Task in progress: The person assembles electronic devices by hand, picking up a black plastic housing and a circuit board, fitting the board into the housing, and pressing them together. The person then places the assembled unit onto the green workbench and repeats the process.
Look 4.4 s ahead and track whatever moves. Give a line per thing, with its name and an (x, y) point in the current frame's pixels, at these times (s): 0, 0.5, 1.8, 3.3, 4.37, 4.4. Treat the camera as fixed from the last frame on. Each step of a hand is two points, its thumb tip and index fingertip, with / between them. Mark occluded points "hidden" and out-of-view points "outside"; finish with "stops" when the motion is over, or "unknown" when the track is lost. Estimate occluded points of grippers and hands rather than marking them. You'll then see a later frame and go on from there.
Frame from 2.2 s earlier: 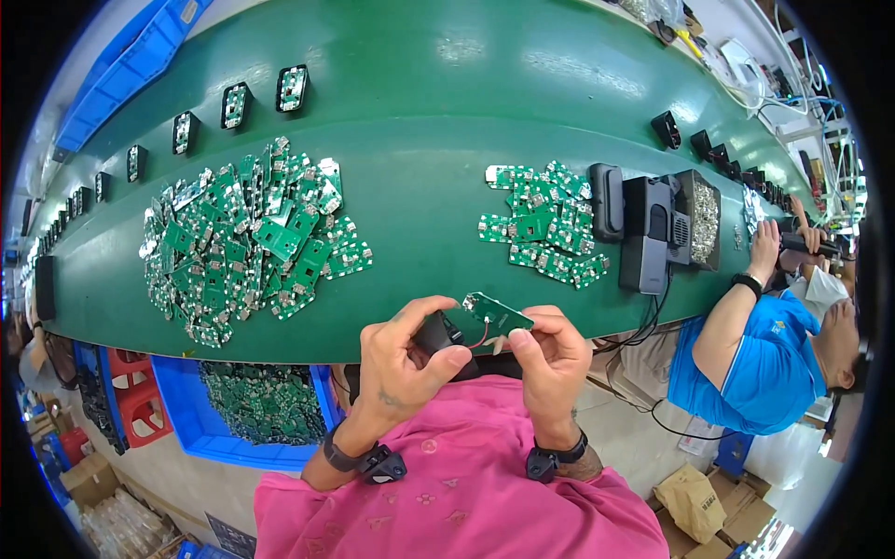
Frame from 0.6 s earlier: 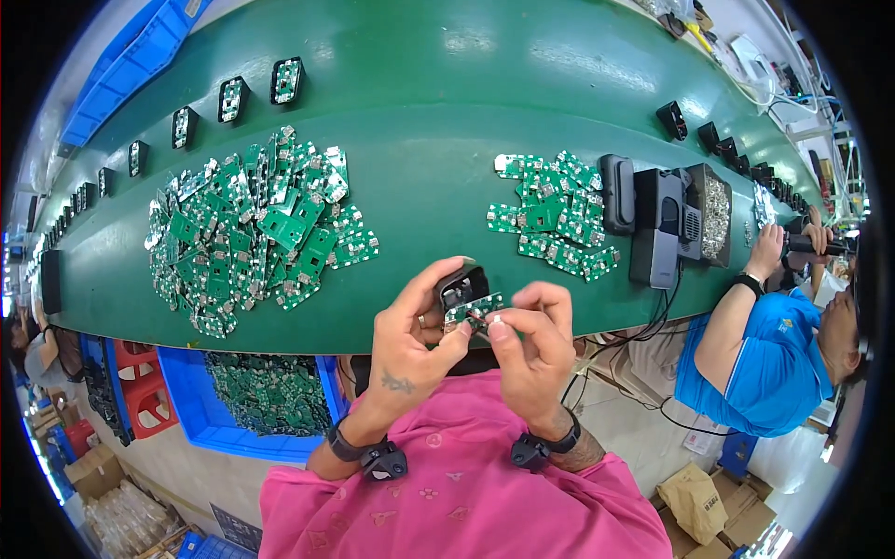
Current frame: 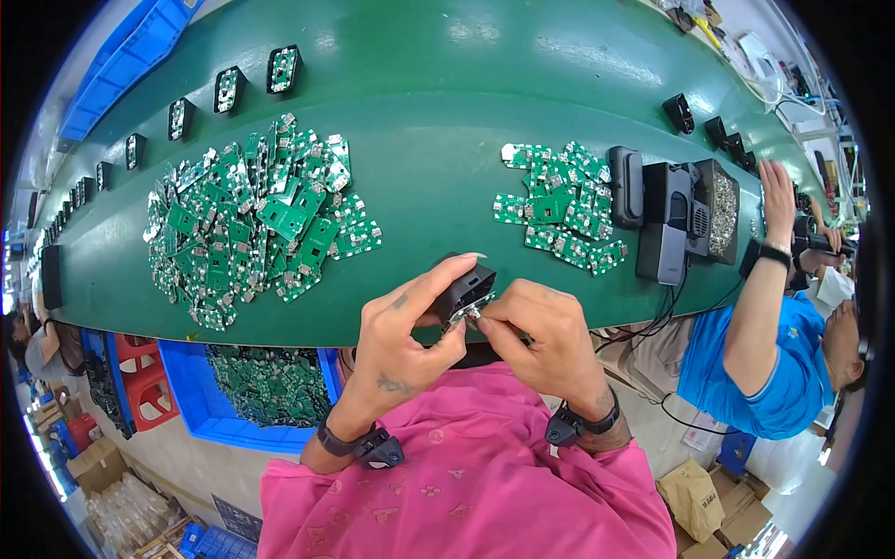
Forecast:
black plastic housing: (463, 289) (460, 288) (441, 275) (440, 276) (450, 263) (446, 257)
green circuit board: (471, 309) (463, 311) (456, 302) (438, 285) (448, 268) (445, 262)
left hand: (455, 323)/(465, 254) (453, 330)/(462, 259) (459, 310)/(454, 236) (435, 275)/(432, 239) (447, 264)/(445, 229) (443, 259)/(439, 222)
right hand: (489, 322)/(491, 318) (486, 329)/(487, 326) (483, 288)/(482, 294) (464, 293)/(475, 286) (460, 265)/(459, 224) (457, 261)/(455, 220)

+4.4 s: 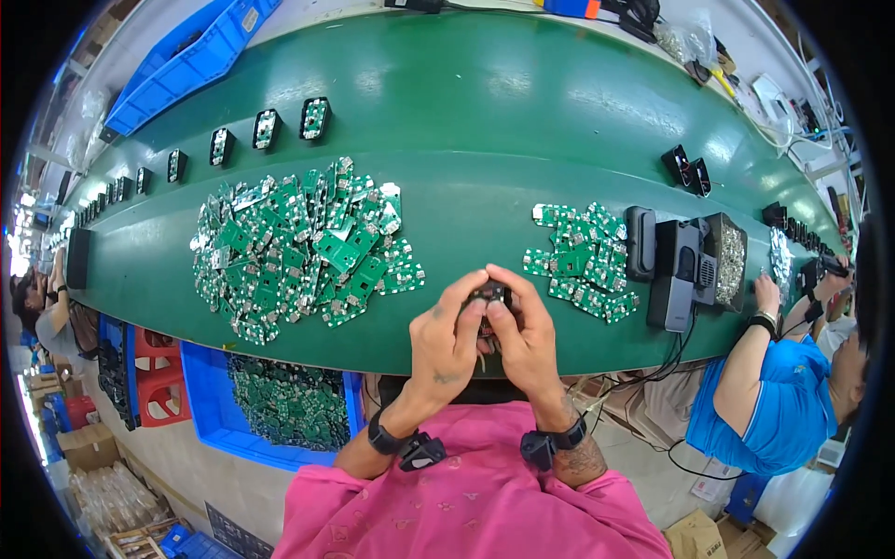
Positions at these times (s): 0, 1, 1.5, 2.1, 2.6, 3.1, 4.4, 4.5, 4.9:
black plastic housing: (489, 296) (392, 116) stops
green circuit board: (488, 300) (392, 116) stops
black plastic housing: (677, 165) (677, 165) (674, 150) (482, 335) (475, 317) (469, 306) (472, 308) (468, 303) (459, 294)
green circuit board: hidden hidden hidden hidden hidden (628, 304) (466, 327) (470, 321) (474, 315)
left hand: (478, 301)/(477, 269) (452, 313)/(458, 323) (466, 313)/(464, 315) (492, 350)/(485, 298) (493, 338)/(494, 335) (485, 326)/(493, 322) (480, 332)/(475, 280) (480, 329)/(472, 274) (469, 320)/(452, 268)
right hand: (490, 304)/(490, 269) (561, 104)/(561, 111) (654, 166)/(671, 147) (495, 333)/(506, 326) (598, 300)/(606, 262) (621, 303)/(625, 299) (480, 333)/(476, 321) (488, 328)/(488, 321) (489, 331)/(494, 330)

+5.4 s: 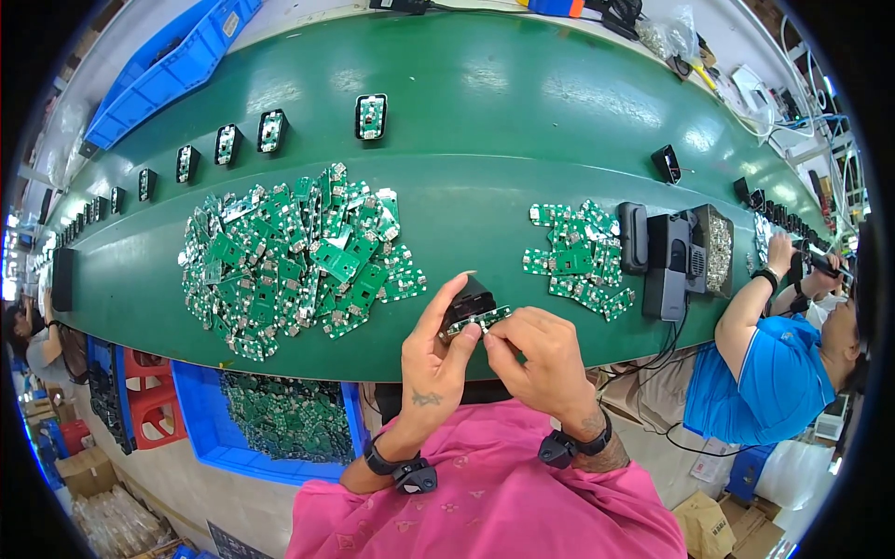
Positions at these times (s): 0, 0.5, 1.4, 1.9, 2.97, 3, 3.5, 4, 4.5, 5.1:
black plastic housing: (468, 305) (476, 306) (451, 311) (482, 332) (471, 312) (473, 312) (463, 309) (467, 306) (485, 298) (468, 294)
green circuit board: (477, 321) (478, 327) (455, 320) (494, 327) (478, 304) (479, 303) (468, 298) (471, 293) (486, 287) (468, 289)
left hand: (476, 327)/(460, 276) (477, 333)/(467, 283) (460, 330)/(443, 284) (487, 341)/(485, 292) (474, 318)/(475, 274) (476, 317)/(476, 274) (468, 300)/(467, 274) (467, 295)/(468, 268) (476, 286)/(476, 257) (459, 297)/(459, 265)
right hand: (493, 340)/(499, 339) (494, 343)/(505, 344) (477, 321)/(486, 315) (497, 319)/(500, 330) (494, 301)/(502, 306) (494, 301)/(502, 307) (480, 300)/(476, 266) (478, 295)/(472, 260) (491, 282)/(488, 250) (474, 298)/(473, 245)

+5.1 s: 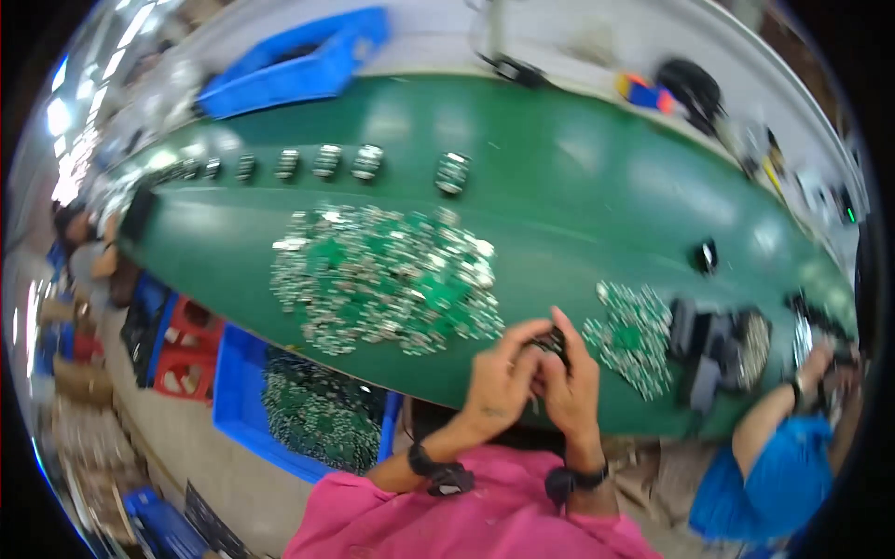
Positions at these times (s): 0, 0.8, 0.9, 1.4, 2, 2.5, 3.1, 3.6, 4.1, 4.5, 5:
black plastic housing: (548, 345) (551, 299) (551, 299) (548, 318) (549, 364) (534, 336) (535, 337) (522, 187) stops
green circuit board: (548, 342) (549, 299) (549, 299) (544, 317) (560, 364) (534, 333) (533, 337) (522, 186) (523, 193) stops
black plastic housing: (705, 256) (705, 256) (705, 256) (705, 256) (705, 256) (705, 256) (705, 256) (705, 256) (702, 260) (564, 368) (559, 367)
left hand: (537, 349)/(544, 324) (531, 356)/(531, 332) (525, 361)/(524, 342) (534, 373)/(519, 335) (545, 393)/(535, 343) (490, 333)/(526, 319) (511, 353)/(506, 311) (528, 388)/(529, 375) (536, 389)/(536, 363) (560, 397)/(551, 344) (549, 386)/(537, 345)
right hand: (548, 353)/(559, 311) (568, 243)/(569, 228) (552, 261)/(558, 241) (538, 347)/(545, 301) (539, 409)/(553, 359) (568, 391)/(559, 333) (523, 382)/(538, 308) (515, 217)/(547, 171) (688, 278)/(705, 268) (586, 381)/(604, 340) (618, 364)/(631, 350)

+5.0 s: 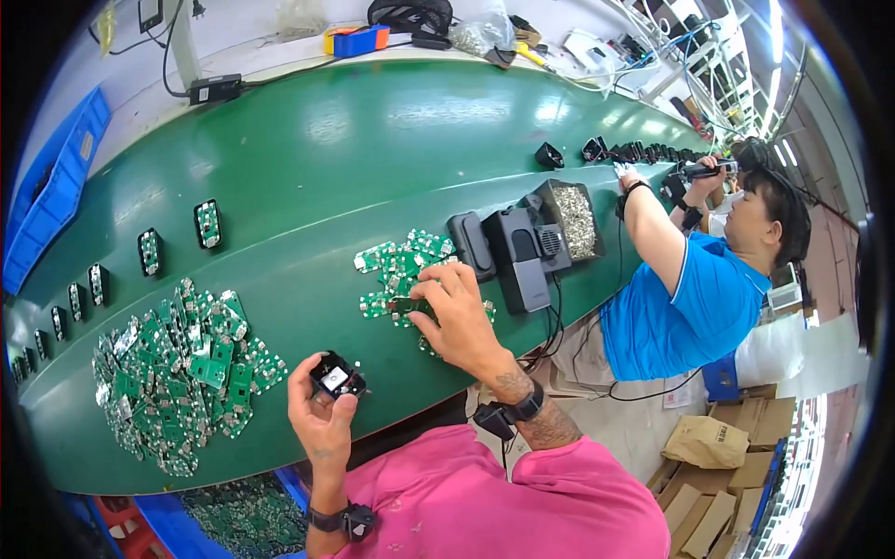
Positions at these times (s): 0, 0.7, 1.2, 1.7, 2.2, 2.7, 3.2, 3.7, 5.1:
black plastic housing: (337, 379) (336, 383) (332, 371) (343, 374) (345, 375) (350, 387) (360, 389) (340, 377) (352, 394)
green circuit board: (407, 305) (382, 353) (361, 376) (357, 381) (361, 382) (367, 400) (369, 404) (355, 387) (359, 407)
left hand: (354, 391)/(321, 356) (383, 376)/(334, 348) (375, 397)/(335, 332) (366, 392)/(341, 342) (362, 395)/(335, 353) (369, 411)/(355, 369) (370, 409)/(369, 371) (351, 403)/(318, 357) (345, 397)/(320, 362)
right hand: (418, 316)/(420, 296) (404, 365)/(408, 348) (401, 378)/(395, 369) (380, 401)/(371, 380) (376, 394)/(378, 388) (394, 406)/(398, 405) (391, 403)/(396, 401) (366, 383)/(380, 376) (364, 411)/(382, 415)

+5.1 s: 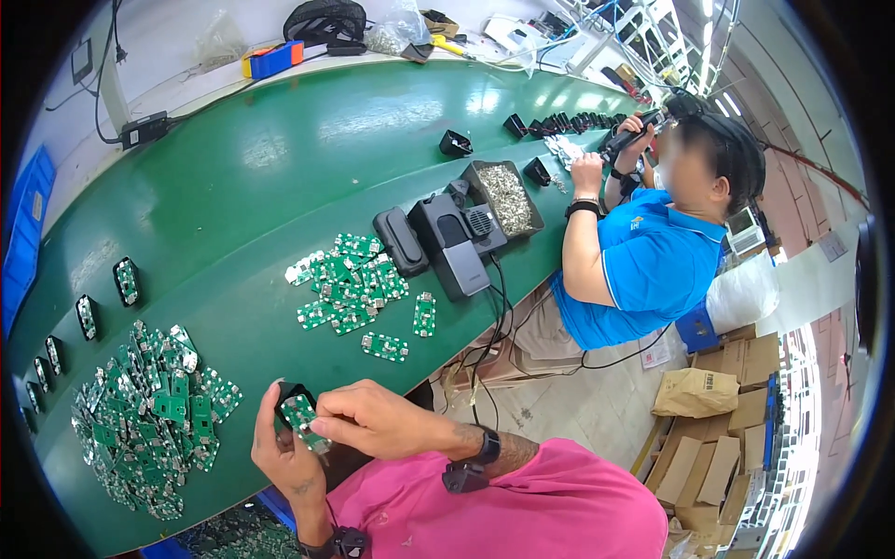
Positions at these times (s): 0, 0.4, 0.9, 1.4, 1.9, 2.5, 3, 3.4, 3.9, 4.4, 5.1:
black plastic housing: (294, 409) (289, 405) (284, 403) (286, 404) (265, 395) (179, 256) (143, 270) stops
green circuit board: (303, 421) (296, 416) (287, 408) (284, 401) (258, 391) (176, 257) (142, 270) stops
black plastic housing: (456, 144) (456, 144) (456, 144) (456, 144) (456, 144) (456, 144) (456, 144) (456, 144) (430, 153) (300, 371) (303, 413)
green circuit board: (385, 347) (385, 347) (385, 347) (385, 347) (385, 347) (385, 347) (385, 347) (385, 347) (385, 347) (391, 365) (400, 388)
left hand: (298, 415)/(267, 385) (290, 425)/(258, 389) (282, 412)/(267, 387) (278, 409)/(266, 389) (249, 399)/(230, 374) (274, 411)/(279, 408) (292, 406)/(299, 412) (285, 410)/(294, 416) (284, 407)/(292, 414) (337, 393)/(272, 357) (322, 420)/(295, 384)
right hand: (314, 425)/(335, 427) (309, 420)/(326, 422) (308, 411)/(328, 409) (298, 410)/(275, 373) (275, 395)/(252, 367) (192, 250)/(192, 228) (164, 258)/(165, 245) (223, 220)/(236, 216) (438, 149)/(435, 133) (315, 394)/(312, 342) (418, 399)/(398, 390)

